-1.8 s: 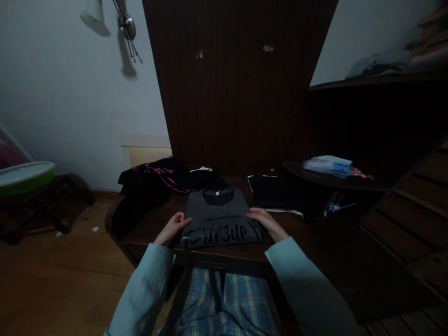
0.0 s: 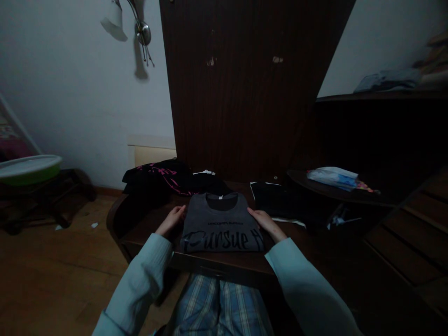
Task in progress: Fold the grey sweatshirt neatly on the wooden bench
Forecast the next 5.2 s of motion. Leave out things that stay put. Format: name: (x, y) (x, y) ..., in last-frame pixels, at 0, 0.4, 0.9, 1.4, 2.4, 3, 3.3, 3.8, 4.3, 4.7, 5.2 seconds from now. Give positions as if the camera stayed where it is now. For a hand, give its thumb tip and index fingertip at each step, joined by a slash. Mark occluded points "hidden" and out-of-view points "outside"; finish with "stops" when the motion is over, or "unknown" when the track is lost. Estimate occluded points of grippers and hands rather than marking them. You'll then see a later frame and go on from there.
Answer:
left hand: (187, 205)/(186, 211) (192, 206)/(188, 204) (189, 207)/(188, 207) (190, 205)/(188, 205) (185, 235)/(185, 227) (199, 230)/(201, 223) (216, 231)/(218, 222) (217, 233)/(217, 222) (217, 233)/(217, 222) (212, 232)/(216, 226) (188, 238)/(186, 233)
right hand: (246, 210)/(249, 221) (242, 209)/(244, 214) (243, 209)/(244, 213) (247, 209)/(246, 203) (260, 239)/(257, 233) (253, 231)/(251, 221) (221, 232)/(218, 221) (221, 234)/(219, 222) (221, 233)/(219, 223) (220, 233)/(219, 224) (253, 228)/(255, 233)

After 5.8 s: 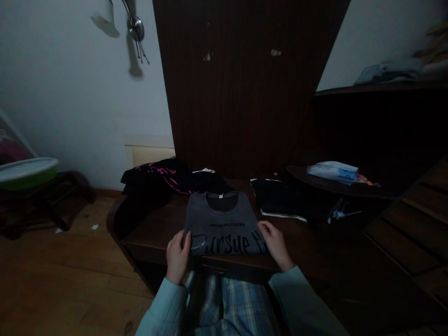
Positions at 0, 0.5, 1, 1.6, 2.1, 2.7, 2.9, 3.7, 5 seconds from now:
left hand: (189, 233)/(191, 234) (191, 238)/(193, 236) (188, 231)/(189, 236) (192, 235)/(185, 245) (188, 237)/(182, 249) (201, 196)/(200, 197) (200, 198)/(197, 199) (198, 199)/(195, 201) (195, 209)/(186, 199)
right hand: (259, 224)/(256, 227) (258, 225)/(260, 230) (262, 222)/(262, 229) (256, 227)/(254, 230) (255, 232)/(260, 241) (242, 200)/(239, 193) (243, 202)/(241, 199) (247, 201)/(246, 198) (245, 211)/(250, 202)

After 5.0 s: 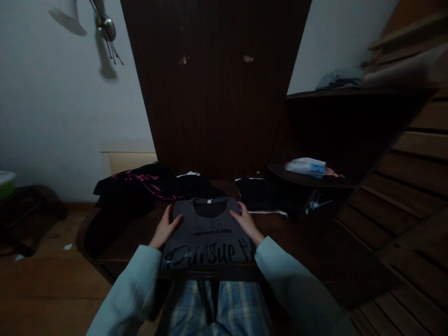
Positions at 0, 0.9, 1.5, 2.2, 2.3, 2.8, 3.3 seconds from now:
grey sweatshirt with black lettering: (208, 233) (226, 216) (266, 189) (261, 194) stops
left hand: (180, 215)/(171, 205) (197, 214)/(197, 196) (252, 188)/(250, 181) (250, 200)/(247, 195) (250, 200)/(248, 194) (205, 195)/(206, 186) (190, 200)/(191, 198)
right hand: (231, 212)/(235, 203) (253, 207)/(247, 193) (287, 184)/(284, 177) (268, 187)/(274, 183) (269, 187)/(273, 185) (264, 193)/(258, 191) (261, 195)/(257, 194)

